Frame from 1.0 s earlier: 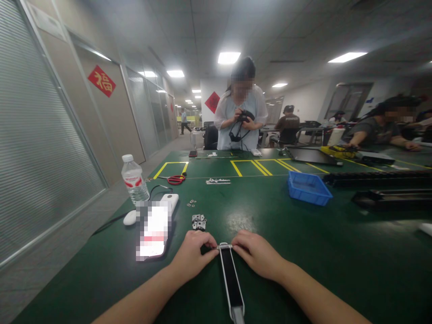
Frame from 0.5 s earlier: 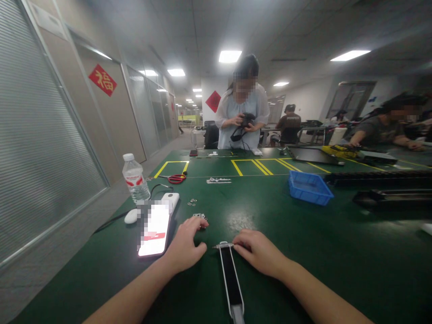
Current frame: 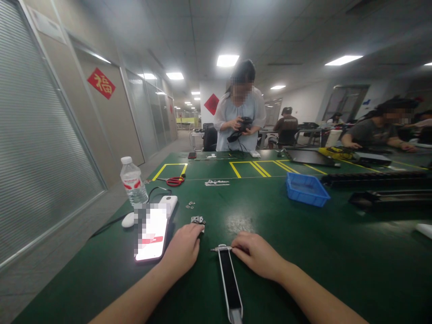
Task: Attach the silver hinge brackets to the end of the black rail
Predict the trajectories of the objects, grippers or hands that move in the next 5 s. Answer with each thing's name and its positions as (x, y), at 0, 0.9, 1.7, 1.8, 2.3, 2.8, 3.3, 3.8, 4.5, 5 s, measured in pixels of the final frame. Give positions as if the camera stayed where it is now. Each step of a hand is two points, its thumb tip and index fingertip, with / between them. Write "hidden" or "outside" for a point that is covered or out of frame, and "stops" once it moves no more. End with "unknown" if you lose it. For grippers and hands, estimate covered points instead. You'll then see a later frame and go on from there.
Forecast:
silver hinge bracket: (201, 231) (201, 248) (204, 253) (205, 253) (205, 250) (206, 248) (207, 251) (210, 253) (209, 252) (208, 256)
left hand: (198, 239)/(206, 229) (200, 255)/(212, 245) (209, 264)/(212, 252) (211, 264)/(214, 253) (211, 260)/(213, 249) (211, 256)/(212, 244) (211, 254)/(214, 246) (214, 254)/(219, 248) (215, 263)/(216, 249) (206, 253)/(213, 238)
right hand: (234, 249)/(232, 254) (234, 249)/(234, 255) (234, 250)/(234, 255) (234, 250)/(234, 255) (234, 249)/(234, 255) (234, 250)/(234, 255) (234, 250)/(234, 255) (234, 250)/(234, 255) (234, 249)/(232, 255) (235, 245)/(229, 242)

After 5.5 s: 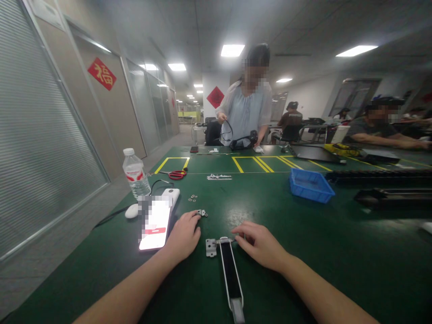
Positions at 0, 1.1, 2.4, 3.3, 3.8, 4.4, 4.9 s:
silver hinge bracket: (200, 212) (231, 250) (244, 234) (241, 241) (241, 241) (239, 243) (238, 243)
left hand: (199, 227)/(204, 217) (225, 257)/(231, 262) (212, 245)/(217, 244) stops
right hand: (238, 238)/(231, 236) (231, 248)/(226, 236) (248, 231)/(243, 227) (242, 237)/(237, 235) (242, 237)/(237, 234) (239, 241)/(235, 235) (239, 245)/(234, 237)

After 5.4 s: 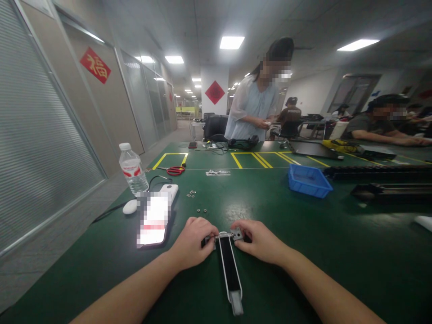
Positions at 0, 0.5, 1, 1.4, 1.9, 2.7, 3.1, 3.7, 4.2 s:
small silver nut: (198, 211) (198, 211) (198, 211) (198, 211) (198, 211) (198, 211) (201, 216) (206, 224) (210, 232)
left hand: (211, 240)/(218, 239) (212, 240)/(222, 236) (211, 240)/(221, 234) (211, 239)/(220, 233) (211, 240)/(220, 233) (200, 225)/(200, 204) (198, 224)/(203, 207) (200, 224)/(205, 225) (210, 232)/(212, 233)

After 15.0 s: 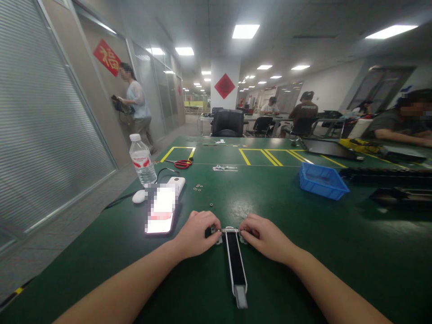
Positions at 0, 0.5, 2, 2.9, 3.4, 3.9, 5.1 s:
small silver nut: (211, 204) (211, 204) (209, 212) (233, 233) (243, 230) stops
left hand: (220, 234)/(220, 233) (218, 229)/(219, 233) (206, 216)/(214, 212) (235, 235)/(232, 225) (219, 230)/(222, 229) (222, 233)/(225, 233) (221, 234)/(224, 233)
right hand: (244, 233)/(242, 237) (244, 233)/(242, 237) (244, 233)/(241, 236) (236, 240)/(233, 239) (245, 232)/(243, 233) stops

